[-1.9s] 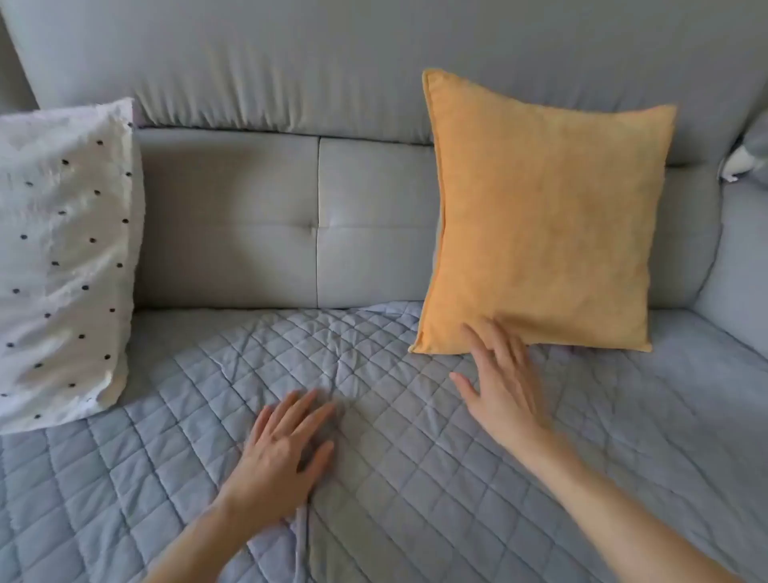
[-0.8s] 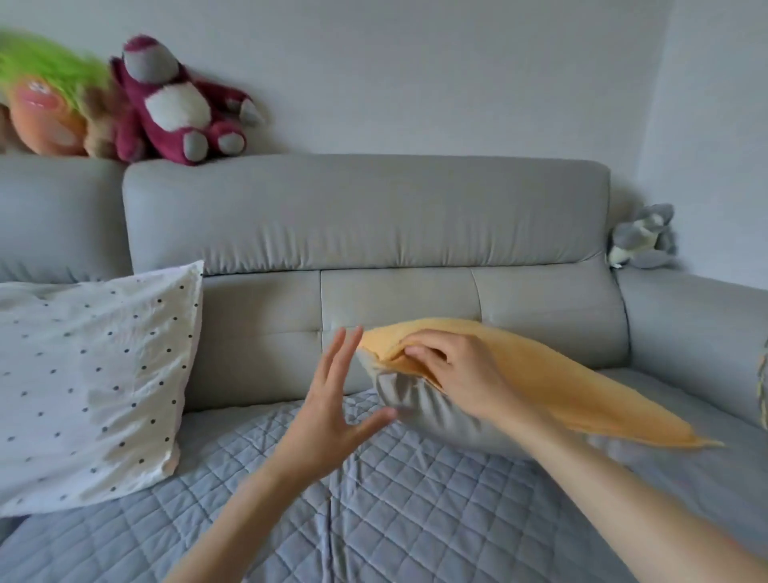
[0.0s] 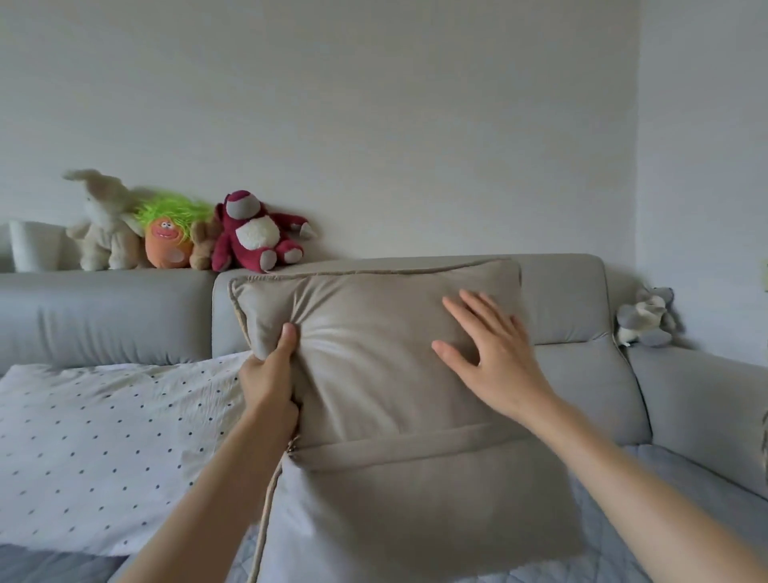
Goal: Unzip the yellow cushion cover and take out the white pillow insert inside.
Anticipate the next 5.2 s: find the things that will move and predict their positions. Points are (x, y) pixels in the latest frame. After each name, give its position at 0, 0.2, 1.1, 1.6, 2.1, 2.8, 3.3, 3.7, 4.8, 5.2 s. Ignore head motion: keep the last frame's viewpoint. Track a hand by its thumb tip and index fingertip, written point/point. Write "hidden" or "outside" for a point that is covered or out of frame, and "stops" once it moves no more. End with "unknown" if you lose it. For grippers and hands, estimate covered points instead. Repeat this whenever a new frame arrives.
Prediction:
yellow and grey cushion cover: (408, 427) (411, 498) outside outside outside (423, 582) (434, 575) outside outside outside
left hand: (294, 319)/(294, 346) (305, 384)/(299, 412) (295, 562)/(293, 569) (302, 543)/(303, 551) (282, 561)/outside (306, 546)/(292, 579) (403, 507)/(385, 543) (383, 582)/(374, 564) (439, 552)/(432, 538) outside
right hand: (438, 344)/(443, 292) (425, 378)/(432, 347) (418, 553)/(419, 520) (417, 557)/(422, 523) outside/(303, 558) (356, 557)/(359, 554) (400, 562)/(400, 544) (388, 546)/(396, 537) (486, 508)/(493, 520) (561, 561)/(571, 569)

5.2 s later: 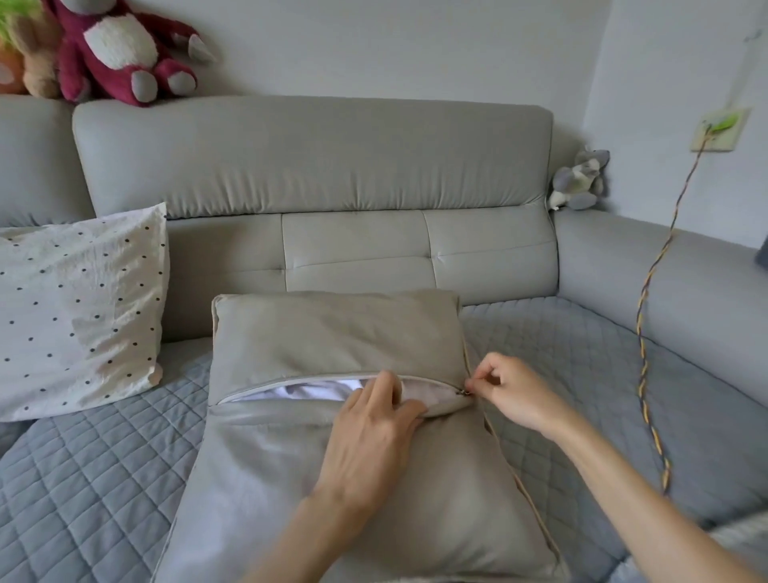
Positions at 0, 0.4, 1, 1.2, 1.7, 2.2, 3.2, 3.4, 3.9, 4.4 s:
yellow and grey cushion cover: (348, 439) (362, 440) (353, 439) (363, 416) (384, 438) (386, 440) (397, 443) (398, 446) (395, 486) (393, 475)
white pillow insert: (324, 391) (324, 391) (344, 352) (340, 331) (319, 396) (309, 372) (325, 405) (329, 403) (330, 408) (341, 387)
left hand: (416, 410)/(414, 419) (406, 436)/(414, 417) (363, 483)/(355, 387) (236, 379)/(272, 330) (311, 386)/(295, 361) (247, 331)/(254, 333) (266, 362)/(274, 366) (283, 352)/(277, 351) (275, 333)/(255, 344) (253, 369)/(254, 390)
right hand: (463, 381)/(470, 386) (459, 382)/(463, 369) (406, 305)/(398, 296) (393, 292)/(399, 291) (331, 329)/(333, 338) (286, 393)/(336, 342) (282, 462)/(298, 432) (287, 436)/(306, 424) (368, 423)/(386, 422) (250, 401)/(279, 366)

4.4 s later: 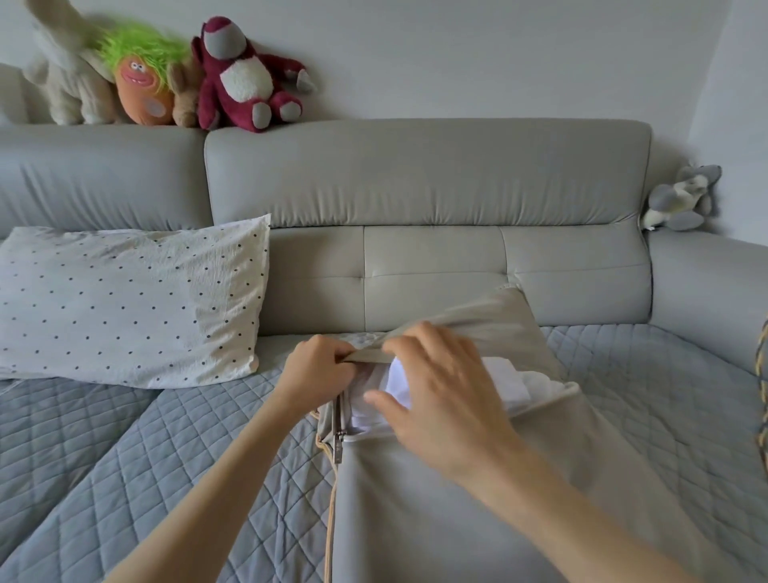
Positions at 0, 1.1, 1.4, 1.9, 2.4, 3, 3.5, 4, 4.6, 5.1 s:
yellow and grey cushion cover: (480, 481) (480, 482) (491, 499) (467, 368) (432, 421) (436, 402) (422, 416) (418, 414) (414, 406) (418, 326)
white pillow insert: (444, 387) (417, 405) (419, 397) (442, 285) (505, 419) (517, 408) (514, 405) (499, 391) (510, 403) (495, 319)
left hand: (352, 365)/(354, 383) (326, 385)/(330, 397) (347, 373)/(335, 398) (419, 355)/(433, 355) (421, 385)/(385, 364) (428, 371)/(398, 387) (379, 358)/(377, 372) (367, 350)/(371, 348) (394, 321)/(396, 347) (400, 244)/(400, 266)
right hand: (367, 390)/(386, 363) (380, 435)/(393, 424) (440, 381)/(434, 383) (456, 246)/(422, 229) (502, 414)/(540, 454) (447, 470)/(485, 404) (468, 418)/(505, 421) (492, 403)/(501, 385) (429, 382)/(462, 354) (434, 267)/(462, 272)

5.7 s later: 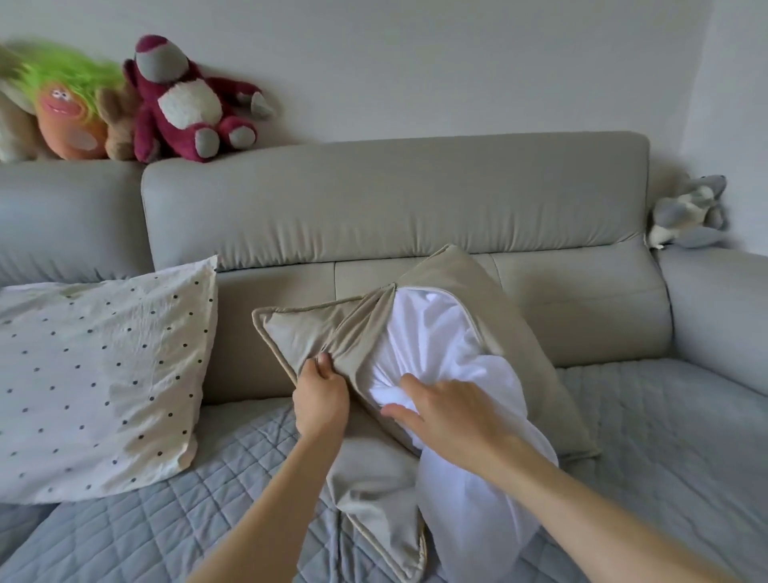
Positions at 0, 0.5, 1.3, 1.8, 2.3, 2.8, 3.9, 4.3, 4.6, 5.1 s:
yellow and grey cushion cover: (372, 415) (375, 423) (361, 517) (346, 544) (356, 552) (398, 545) (330, 389) (241, 434) (278, 459) (352, 443)
white pillow insert: (462, 415) (456, 395) (484, 459) (475, 464) (462, 495) (465, 512) outside (399, 490) (437, 465) (520, 418)
left hand: (315, 355)/(328, 374) (330, 340)/(326, 358) (317, 455)/(313, 489) (303, 450)/(294, 486) (285, 453)/(290, 439) (293, 444)/(310, 453) (256, 511)/(220, 465) (290, 557)/(272, 515) (302, 512)/(317, 484) (279, 483)/(276, 432)
right hand: (378, 400)/(406, 391) (422, 395)/(450, 419) (422, 433)/(402, 415) (359, 450)/(376, 432) (327, 486)/(345, 496) (424, 436)/(429, 450) (453, 549)/(488, 512) (443, 305)/(443, 311) (386, 379)/(383, 355) (482, 473)/(465, 423)

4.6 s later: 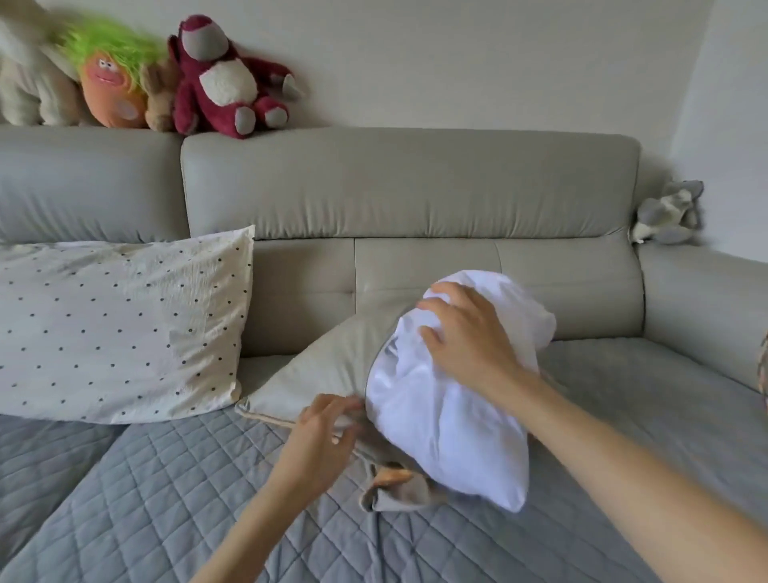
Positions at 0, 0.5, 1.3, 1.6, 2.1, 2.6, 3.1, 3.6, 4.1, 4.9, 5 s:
yellow and grey cushion cover: (336, 385) (390, 377) (405, 374) (413, 366) (416, 366) (405, 371) (397, 376) (416, 371) (409, 376) (414, 382) (415, 380)
white pillow insert: (462, 385) (521, 358) (540, 349) (542, 334) (547, 339) (538, 353) (546, 355) (552, 333) (537, 346) (548, 341) (547, 340)
left hand: (356, 421)/(368, 401) (333, 405)/(333, 365) (350, 374)/(357, 373) (381, 360)/(371, 352) (381, 381)/(358, 380) (349, 388)/(332, 398) (373, 391)/(345, 404) (393, 405)/(373, 403) (377, 411)/(351, 414) (429, 355)/(406, 371) (431, 369)/(409, 383)
right hand: (427, 324)/(422, 308) (490, 397)/(479, 363) (446, 350)/(451, 326) (469, 308)/(489, 328) (498, 291)/(522, 315) (539, 301)/(552, 329) (445, 347)/(447, 333) (491, 297)/(504, 320) (521, 303)/(523, 331) (459, 330)/(465, 337) (461, 321)/(468, 343)

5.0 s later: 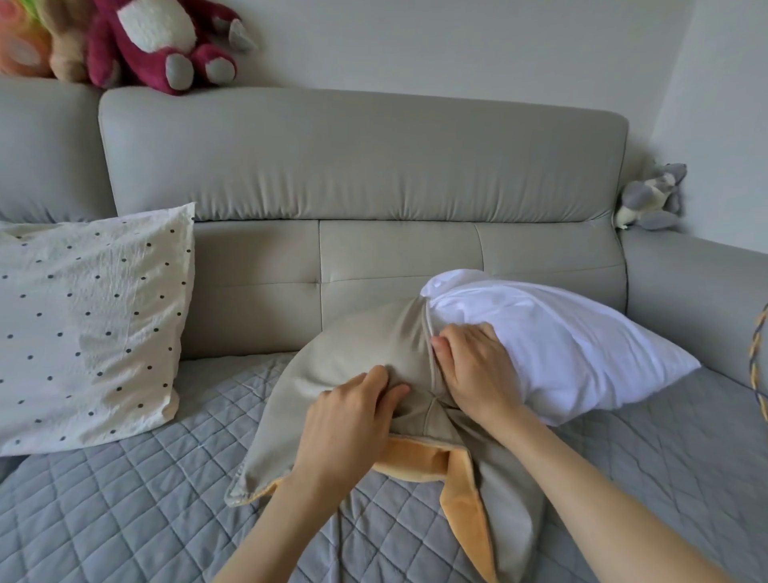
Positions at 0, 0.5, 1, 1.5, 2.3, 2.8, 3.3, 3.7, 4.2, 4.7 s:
yellow and grey cushion cover: (384, 397) (391, 397) (391, 409) (367, 445) (348, 458) (324, 496) (319, 539) (329, 509) (348, 463) (346, 466)
white pillow insert: (546, 346) (540, 334) (525, 345) (566, 420) (569, 457) (519, 432) (521, 449) (532, 450) (564, 438) (561, 433)
left hand: (404, 383)/(376, 403) (404, 383)/(373, 408) (382, 417)/(358, 441) (369, 426)/(352, 448) (371, 424)/(365, 445) (250, 377)/(256, 409) (293, 439)/(302, 474) (228, 416)/(234, 426) (173, 336)/(181, 371) (180, 376)/(180, 389)
right hand: (442, 322)/(450, 347) (473, 280)/(472, 293) (509, 271)/(500, 301) (488, 480)/(534, 530) (486, 470)/(501, 451) (604, 336)/(607, 398) (366, 471)/(378, 428) (390, 448)/(419, 432) (467, 390)/(498, 423) (518, 377)/(543, 414)

